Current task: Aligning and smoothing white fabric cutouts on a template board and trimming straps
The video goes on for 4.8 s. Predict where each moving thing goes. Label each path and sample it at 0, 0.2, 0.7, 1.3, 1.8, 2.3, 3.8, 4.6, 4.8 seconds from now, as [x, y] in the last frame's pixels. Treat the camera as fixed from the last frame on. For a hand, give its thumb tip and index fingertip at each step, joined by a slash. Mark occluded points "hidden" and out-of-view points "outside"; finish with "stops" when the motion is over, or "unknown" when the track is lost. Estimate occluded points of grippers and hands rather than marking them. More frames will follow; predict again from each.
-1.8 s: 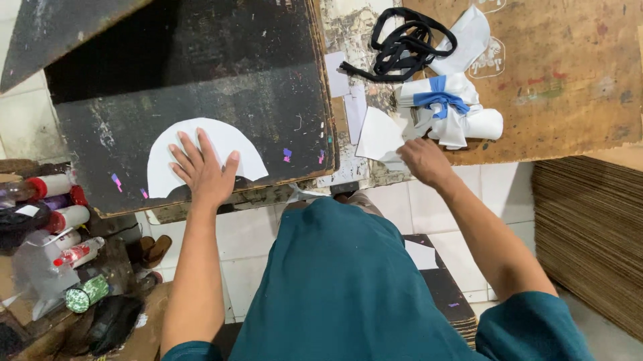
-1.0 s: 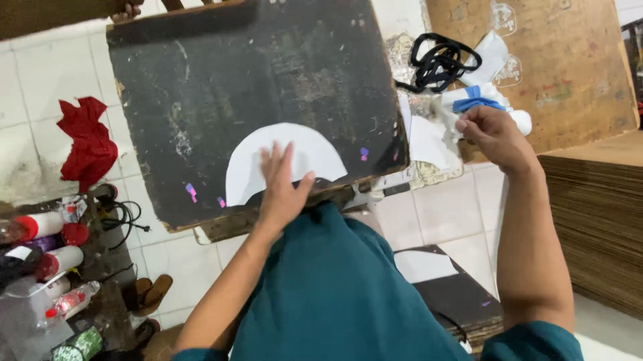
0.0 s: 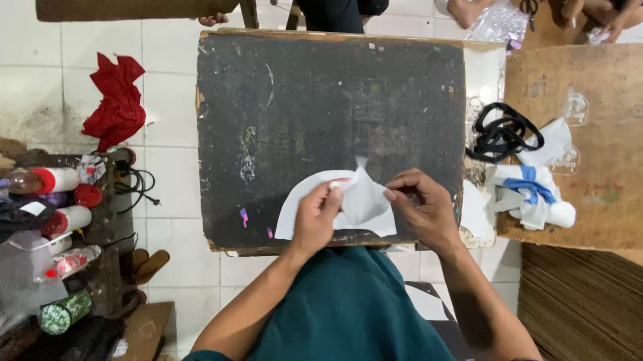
white semicircular fabric cutout: [362, 200] [352, 162] [357, 44] [339, 78] stops
left hand: [338, 189]/[349, 182] [296, 154]/[302, 156] [293, 35]/[292, 34] [285, 93]/[290, 94] [287, 98]/[291, 89] [289, 102]/[289, 94] [356, 128]/[357, 95] [325, 142]/[283, 107] [322, 145]/[281, 110]
right hand: [388, 193]/[391, 187] [420, 151]/[419, 135] [438, 51]/[436, 49] [403, 106]/[403, 104] [401, 115]/[402, 111] [402, 112]/[400, 108] [363, 132]/[357, 97] [370, 141]/[400, 110] [369, 145]/[400, 114]

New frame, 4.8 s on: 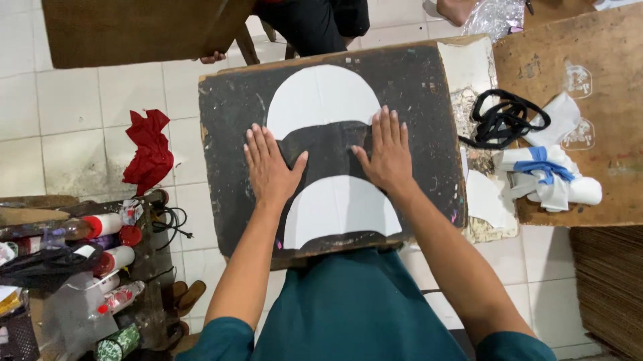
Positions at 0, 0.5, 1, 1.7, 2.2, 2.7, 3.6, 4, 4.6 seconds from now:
white semicircular fabric cutout: [485, 199] [485, 199] [485, 199] [483, 200] [531, 222] [541, 235] [383, 308] [371, 241] [338, 191]
left hand: [307, 157]/[266, 131] [227, 219]/[194, 218] [321, 296]/[314, 292] [358, 307]/[347, 306] [419, 293]/[412, 287] [435, 305]/[423, 279] [369, 307]/[371, 301] [308, 258]/[303, 260] [291, 220]/[294, 214]
right hand: [353, 150]/[376, 117] [425, 206]/[424, 185] [523, 231]/[520, 225] [501, 226]/[504, 224] [544, 211]/[536, 202] [552, 245]/[543, 245] [415, 297]/[400, 298] [441, 218]/[442, 215] [396, 200]/[393, 199]

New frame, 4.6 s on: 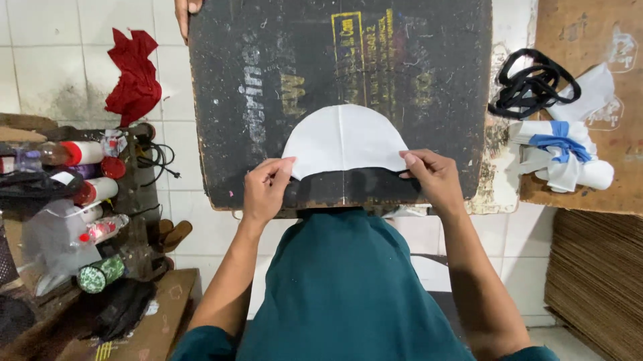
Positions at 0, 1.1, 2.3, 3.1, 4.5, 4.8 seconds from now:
white semicircular fabric cutout: [344, 139] [343, 158] [345, 159] [344, 155] [341, 107] [342, 107]
left hand: [288, 165]/[293, 159] [286, 188]/[286, 186] [298, 175]/[285, 154] [299, 149]/[296, 143] [284, 133]/[281, 133] [279, 139]/[278, 140]
right hand: [407, 156]/[404, 155] [402, 190]/[404, 185] [398, 163]/[406, 142] [395, 138]/[398, 136] [397, 129]/[402, 129] [398, 132]/[402, 132]

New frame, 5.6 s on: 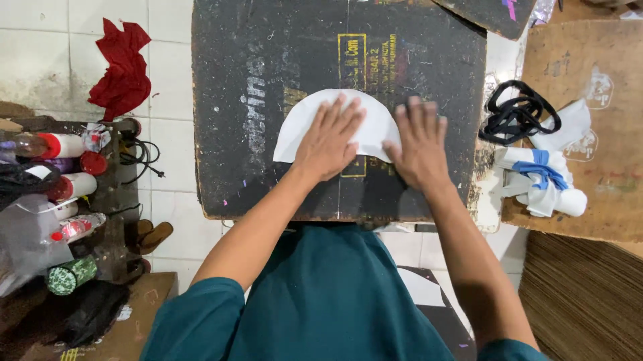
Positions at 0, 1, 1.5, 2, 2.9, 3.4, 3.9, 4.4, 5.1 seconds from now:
crumpled white fabric piece: [567, 124] [567, 124] [567, 124] [581, 129] outside [547, 240] [462, 195] [428, 205] [412, 206]
long black strap: [516, 113] [516, 113] [516, 113] [516, 113] outside [603, 187] [534, 166] [512, 178] [508, 177]
left hand: [360, 144]/[364, 114] [312, 169]/[290, 137] [365, 151]/[345, 110] [395, 135]/[380, 93] [402, 142]/[383, 99] [490, 273]/[506, 242] [423, 235]/[423, 242] [415, 213]/[421, 228] [406, 211]/[399, 203]
right hand: [379, 150]/[391, 115] [329, 151]/[343, 110] [366, 199]/[389, 162] [554, 158]/[563, 150] outside [603, 236]/[581, 229] [510, 224]/[511, 193] [431, 225]/[429, 215] [427, 217]/[423, 210]

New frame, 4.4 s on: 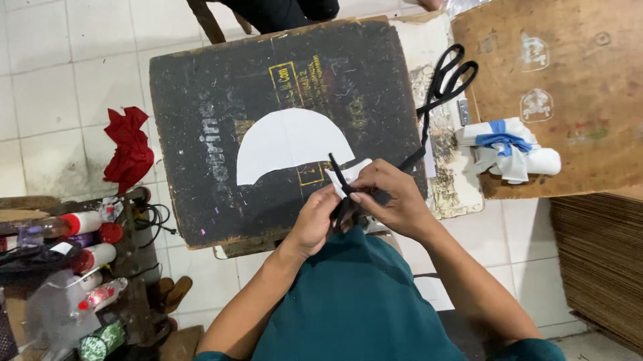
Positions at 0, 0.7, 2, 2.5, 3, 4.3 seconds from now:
crumpled white fabric piece: [348, 175] [339, 181] [337, 170] [343, 168] [328, 168] [309, 187]
long black strap: [422, 135] [423, 137] [420, 134] [421, 135] [421, 135] [400, 197]
left hand: [345, 188]/[352, 200] [333, 187]/[327, 182] [322, 175]/[326, 178] [325, 174]/[325, 176] [331, 186]/[337, 170] [297, 186]/[300, 176]
right hand: [354, 193]/[350, 184] [357, 189]/[354, 184] [359, 176]/[356, 172] [357, 186]/[370, 172] [353, 190]/[354, 181] [397, 196]/[396, 200]

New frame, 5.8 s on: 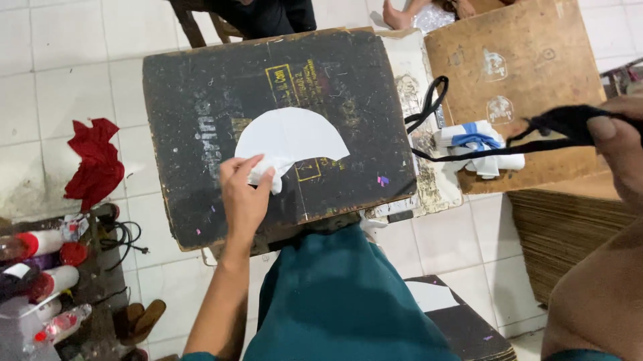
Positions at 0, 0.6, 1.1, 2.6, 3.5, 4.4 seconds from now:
long black strap: [522, 147] [308, 230] outside outside outside hidden
left hand: [268, 171]/[262, 158] [195, 279]/[202, 277] outside outside outside unknown
right hand: [593, 122]/[563, 124] [397, 174]/[368, 151] outside/[142, 357] outside outside outside

